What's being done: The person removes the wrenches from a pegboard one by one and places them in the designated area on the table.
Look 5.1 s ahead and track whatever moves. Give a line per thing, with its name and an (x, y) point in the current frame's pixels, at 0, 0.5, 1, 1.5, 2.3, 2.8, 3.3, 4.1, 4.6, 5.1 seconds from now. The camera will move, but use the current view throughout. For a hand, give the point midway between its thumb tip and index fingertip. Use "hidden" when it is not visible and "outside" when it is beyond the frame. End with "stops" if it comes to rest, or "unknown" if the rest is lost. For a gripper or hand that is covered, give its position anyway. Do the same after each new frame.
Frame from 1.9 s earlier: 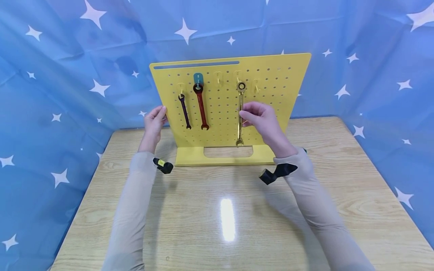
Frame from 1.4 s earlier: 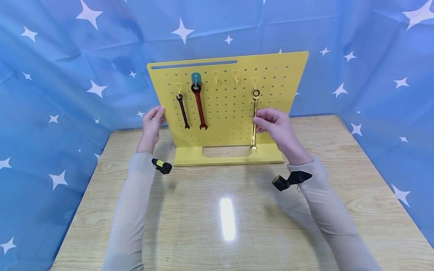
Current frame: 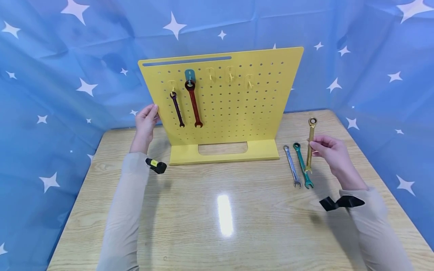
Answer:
gold wrench: (311, 145) (317, 157) (316, 164) (314, 165) stops
right hand: (316, 142) (323, 154) (319, 161) (319, 160) (317, 162) (318, 160) (308, 145) (280, 134) (261, 128) (241, 124)

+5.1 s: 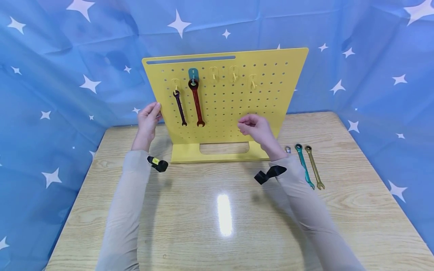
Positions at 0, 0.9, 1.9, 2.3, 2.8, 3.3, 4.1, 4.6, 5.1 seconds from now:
red wrench: (197, 103) (197, 103) (196, 107) (197, 110) (197, 112) (197, 113) (196, 112) (197, 111) (209, 115)
right hand: (244, 124) (214, 115) (201, 113) (201, 116) (200, 118) (200, 118) (199, 116) (200, 117) (212, 121)

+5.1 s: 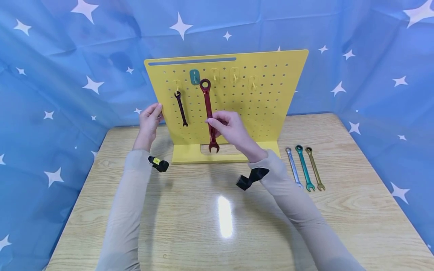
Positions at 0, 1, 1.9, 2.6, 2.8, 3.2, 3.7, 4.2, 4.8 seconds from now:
red wrench: (210, 116) (245, 135) (289, 145) (320, 155) (328, 158) (334, 161) (331, 167) stops
right hand: (213, 122) (248, 139) (288, 147) (321, 155) (330, 159) (337, 162) (335, 167) (334, 168) (333, 171)

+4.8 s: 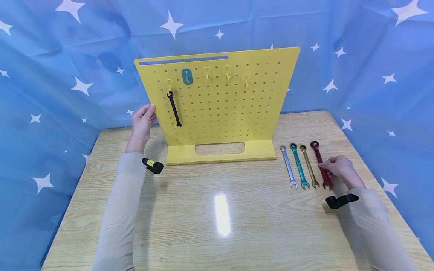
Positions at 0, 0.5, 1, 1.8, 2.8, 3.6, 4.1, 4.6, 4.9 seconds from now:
right hand: (327, 168) (326, 162) (305, 143) (267, 132) (224, 120) (188, 116) (180, 115) (177, 120) (180, 122)

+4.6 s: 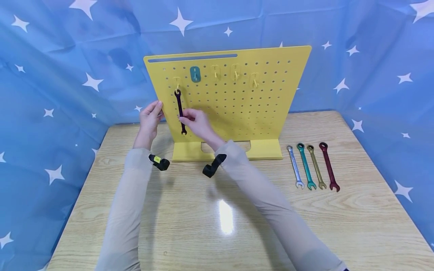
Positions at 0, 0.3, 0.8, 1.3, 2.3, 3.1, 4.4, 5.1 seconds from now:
purple wrench: (180, 112) (183, 114) (179, 115) (183, 112) (213, 116) (244, 121) (295, 140) (328, 150)
right hand: (184, 118) (187, 120) (182, 119) (185, 118) (217, 123) (246, 126) (297, 144) (332, 152)

